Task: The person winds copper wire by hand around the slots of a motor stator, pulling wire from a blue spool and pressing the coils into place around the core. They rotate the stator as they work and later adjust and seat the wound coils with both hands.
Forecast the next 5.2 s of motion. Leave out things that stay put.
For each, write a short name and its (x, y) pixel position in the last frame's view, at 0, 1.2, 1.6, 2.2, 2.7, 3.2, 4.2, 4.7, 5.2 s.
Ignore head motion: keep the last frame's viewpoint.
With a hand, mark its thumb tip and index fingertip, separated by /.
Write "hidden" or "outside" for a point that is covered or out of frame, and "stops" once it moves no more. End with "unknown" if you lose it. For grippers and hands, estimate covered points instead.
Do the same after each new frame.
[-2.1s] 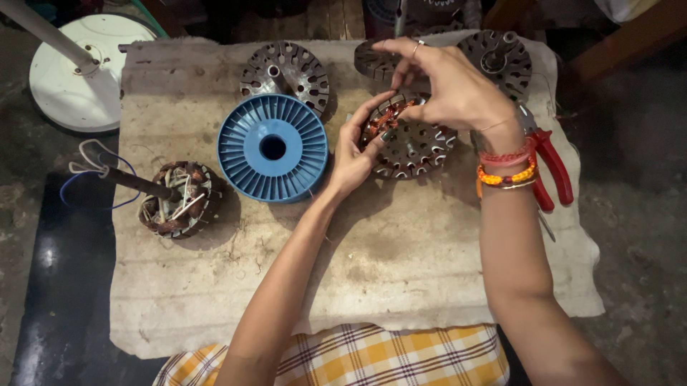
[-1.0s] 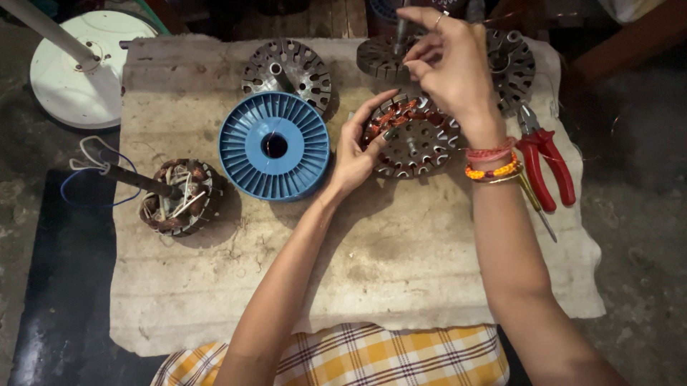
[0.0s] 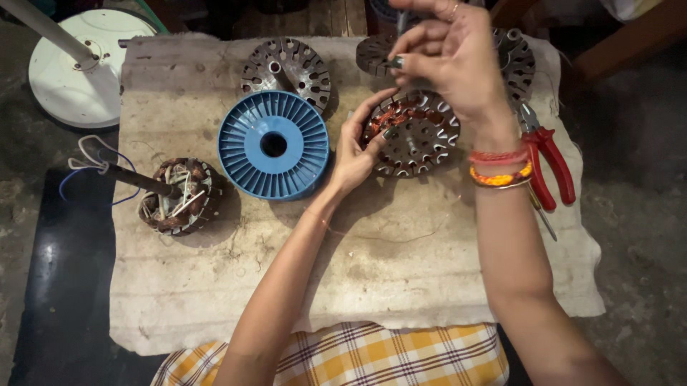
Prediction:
thin copper wire strand: (394, 66) hidden hidden (425, 98) (420, 97) (414, 65) (485, 51) (467, 87) (428, 90)

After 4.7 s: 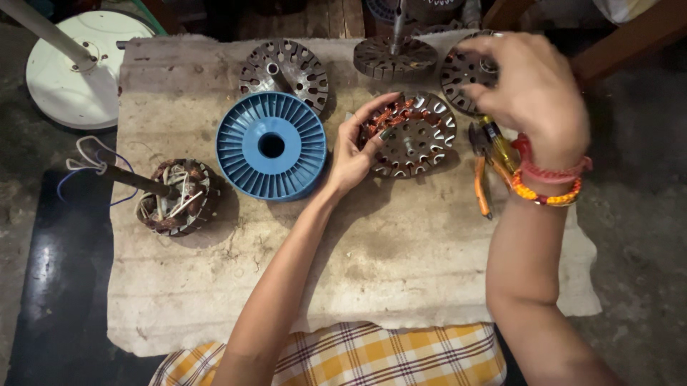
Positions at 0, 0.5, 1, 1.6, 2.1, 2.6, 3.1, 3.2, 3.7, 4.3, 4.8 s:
thin copper wire strand: (464, 88) (425, 92) (416, 68) (398, 61) (501, 56) (437, 96) (421, 79) (420, 73) (387, 66) (484, 67) (497, 74)
right hand: (466, 94)/(459, 55) (433, 89)/(429, 79) (423, 65)/(421, 54) (408, 58)/(401, 48) (510, 55)/(507, 47) (446, 96)/(431, 64) (430, 76)/(423, 68) (431, 70)/(424, 63) (396, 60)/(389, 54) (499, 68)/(486, 58) (502, 85)/(500, 61)

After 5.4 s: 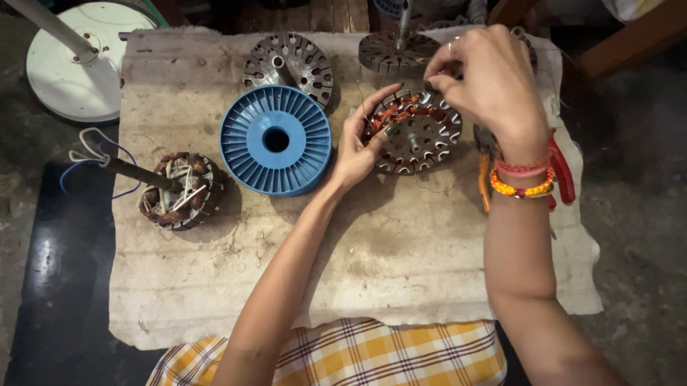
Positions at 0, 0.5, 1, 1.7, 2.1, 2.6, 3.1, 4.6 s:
blue plastic wire spool: (276, 143) (276, 143) (276, 143) (276, 143) (276, 143) (276, 143) (276, 143) (294, 153)
stator partly wound with copper coils: (412, 130) (411, 131) (412, 130) (412, 130) (411, 130) (403, 127) (397, 127) (369, 119)
thin copper wire strand: (427, 81) (401, 59) (404, 82) (504, 75) hidden hidden hidden (371, 63)
left hand: (387, 139)/(397, 88) (387, 138)/(389, 81) (387, 137)/(395, 87) (386, 140)/(396, 88) (386, 132)/(383, 86) (381, 130)/(366, 91) (335, 180)/(301, 160) (320, 166)/(303, 139)
right hand: (437, 76)/(432, 67) (408, 53)/(402, 48) (415, 77)/(407, 70) (509, 77)/(507, 62) (396, 116)/(387, 74) (371, 114)/(384, 90) (375, 85)/(384, 82) (379, 58)/(363, 54)

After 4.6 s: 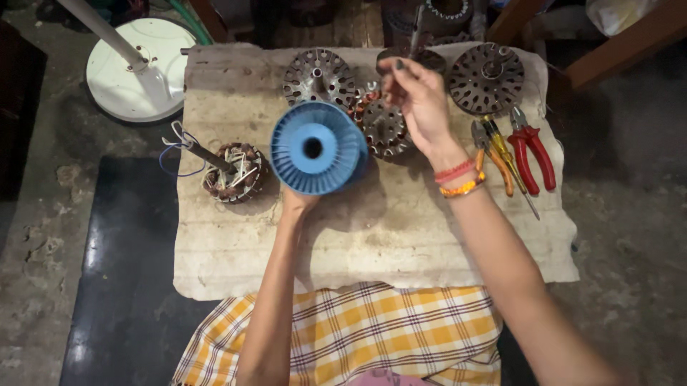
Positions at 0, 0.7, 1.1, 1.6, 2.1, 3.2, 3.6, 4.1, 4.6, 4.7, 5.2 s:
blue plastic wire spool: (319, 148) (302, 139) (297, 143) (313, 142) (324, 137) (334, 165) (315, 146) (331, 145) (316, 153) (327, 158) (324, 152)
thin copper wire strand: (384, 73) (358, 194) (360, 182) (390, 172) (350, 183) (373, 156) (346, 192) (368, 175) (377, 167) (385, 161) (375, 165)
left hand: (338, 162)/(323, 139) (319, 140)/(301, 128) (316, 144)/(299, 132) (338, 143)/(302, 127) (326, 136)/(316, 124) (343, 167)/(326, 141) (323, 157)/(313, 142) (317, 147)/(325, 134) (284, 154)/(321, 138) (295, 154)/(330, 143) (339, 162)/(314, 144)
right hand: (391, 68)/(377, 65) (374, 178)/(361, 177) (389, 171)/(367, 174) (391, 172)/(394, 171) (362, 186)/(352, 178) (375, 156)/(375, 153) (351, 199)/(342, 176) (371, 181)/(357, 166) (373, 159)/(372, 149) (376, 150)/(374, 139) (380, 166)/(378, 154)

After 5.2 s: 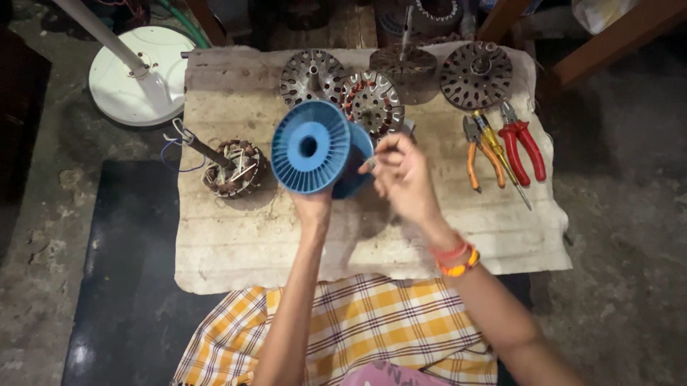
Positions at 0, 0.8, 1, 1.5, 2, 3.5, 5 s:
blue plastic wire spool: (321, 150) (329, 152) (339, 170) (316, 150) (316, 140) stops
thin copper wire strand: (371, 163) (382, 166) (377, 157) (361, 182) (350, 191) (352, 189) (350, 196)
left hand: (336, 161)/(311, 144) (301, 146)/(327, 139) (335, 160)/(333, 145) (328, 163)/(302, 147) (292, 143)/(326, 133) (291, 153)/(323, 132) (295, 159)/(318, 145)
right hand: (376, 164)/(374, 153) (369, 178)/(362, 153) (383, 165)/(373, 144) (362, 184)/(366, 177) (347, 189)/(350, 181) (354, 186)/(363, 172) (349, 196)/(351, 185)

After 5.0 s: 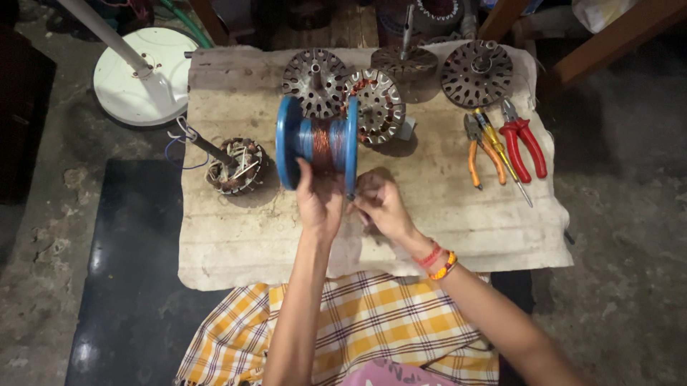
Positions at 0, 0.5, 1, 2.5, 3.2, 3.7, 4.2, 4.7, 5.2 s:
blue plastic wire spool: (318, 144) (338, 174) (329, 150) (326, 156) (297, 154) stops
stator partly wound with copper coils: (372, 106) (372, 106) (372, 106) (372, 106) (372, 106) (374, 110) (391, 119) (411, 126) (408, 125)
thin copper wire strand: (352, 195) (378, 161) (356, 181) (376, 157) (341, 175) hidden hidden hidden hidden
left hand: (297, 158)/(320, 144) (318, 164)/(325, 150) (332, 164)/(316, 147) (330, 179)/(312, 154) (320, 159)/(288, 162) (343, 186)/(287, 186) (378, 117)/(359, 91) (400, 121)/(384, 88) (393, 100)/(392, 89)
right hand: (351, 195)/(353, 184) (383, 161)/(382, 152) (364, 187)/(362, 182) (368, 162)/(369, 144) (341, 182)/(332, 148) (369, 92)/(372, 56) (399, 78)/(406, 54) (444, 100)/(454, 71) (444, 105)/(449, 73)

